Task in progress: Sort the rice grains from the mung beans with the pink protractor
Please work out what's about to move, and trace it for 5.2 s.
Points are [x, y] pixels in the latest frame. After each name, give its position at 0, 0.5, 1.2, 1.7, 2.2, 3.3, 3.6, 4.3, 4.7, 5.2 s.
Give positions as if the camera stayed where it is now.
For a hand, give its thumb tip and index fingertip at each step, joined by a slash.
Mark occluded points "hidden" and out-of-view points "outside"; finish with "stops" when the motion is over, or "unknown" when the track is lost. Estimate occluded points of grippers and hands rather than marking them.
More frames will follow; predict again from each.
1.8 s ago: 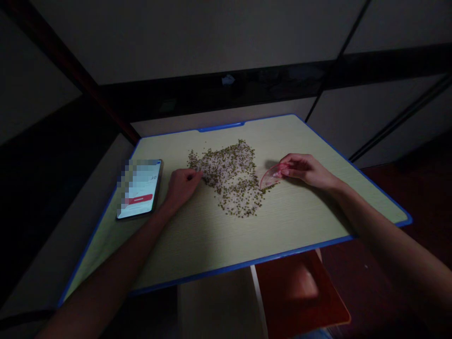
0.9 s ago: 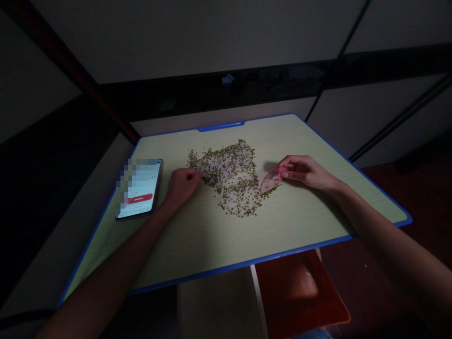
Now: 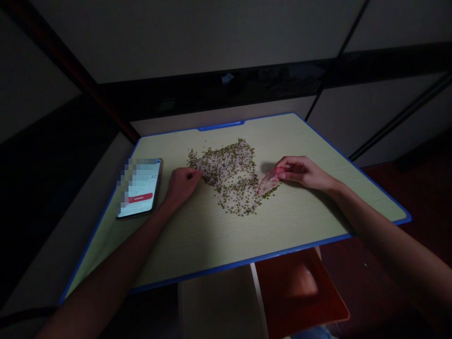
pink transparent protractor: [269, 182] [272, 183] [272, 183] [270, 182] [272, 184] [273, 187] stops

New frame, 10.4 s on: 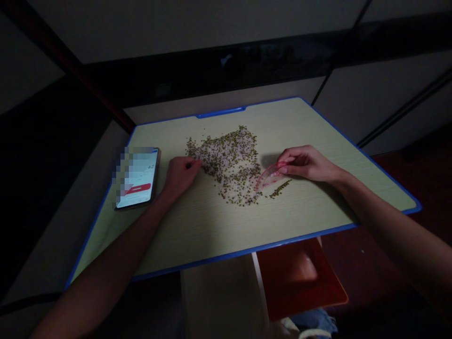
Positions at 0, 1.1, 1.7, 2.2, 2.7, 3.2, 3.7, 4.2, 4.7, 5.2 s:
pink transparent protractor: [270, 176] [273, 181] [275, 183] [276, 186] [281, 194] [283, 198] [281, 176] [299, 159] [289, 169] [285, 177]
small cluster of green mung beans: [280, 189] [280, 189] [279, 191] [280, 193] [285, 198] stops
right hand: [279, 172]/[280, 171] [280, 175]/[281, 172] [281, 177]/[281, 174] [282, 180]/[277, 177] [285, 186]/[278, 185] [287, 190]/[281, 191] [288, 173]/[289, 170] [310, 161]/[308, 153] [300, 171]/[294, 162] [296, 180]/[289, 169]

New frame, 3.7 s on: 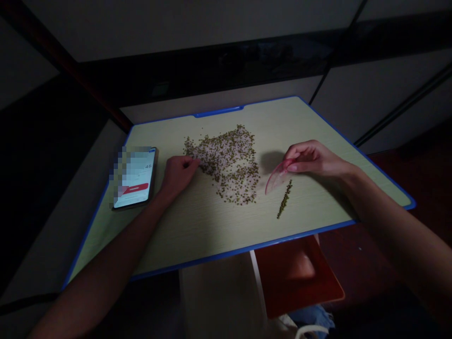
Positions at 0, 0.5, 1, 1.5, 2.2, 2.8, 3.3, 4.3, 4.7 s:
pink transparent protractor: [278, 175] [297, 158] [286, 168] [283, 176] [277, 193] [271, 204] [274, 211] [285, 199] [289, 196]
small cluster of green mung beans: [285, 199] [285, 199] [284, 196] [284, 200] [282, 211] [282, 220] [285, 223] [291, 223] [289, 221]
right hand: [285, 171]/[286, 168] [307, 160]/[305, 151] [298, 169]/[291, 161] [293, 179]/[286, 167] [289, 197]/[279, 184] [277, 202]/[263, 196] [275, 203]/[259, 201] [290, 196]/[281, 190] [296, 196]/[297, 192]

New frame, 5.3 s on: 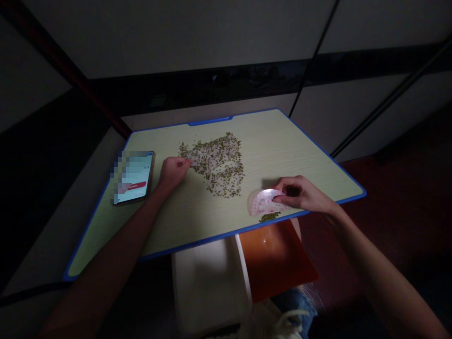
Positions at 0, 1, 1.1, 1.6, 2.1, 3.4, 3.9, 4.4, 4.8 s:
pink transparent protractor: [268, 202] [268, 207] [268, 207] [268, 209] [267, 209] [271, 209] [270, 200] [263, 162] [261, 144]
right hand: [273, 202]/[278, 199] [273, 205]/[278, 202] [273, 206]/[278, 203] [273, 207]/[278, 203] [274, 208]/[275, 204] [278, 211]/[275, 203] [279, 201]/[278, 192] [271, 160]/[274, 156] [264, 140]/[268, 139]

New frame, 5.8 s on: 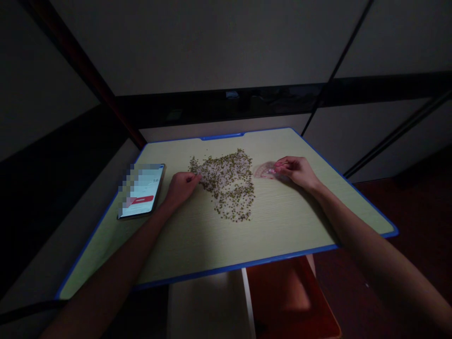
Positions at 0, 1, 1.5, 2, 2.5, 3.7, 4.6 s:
right hand: [272, 171]/[276, 167] [268, 167]/[267, 164] [269, 168]/[268, 165] [270, 168]/[269, 165] stops

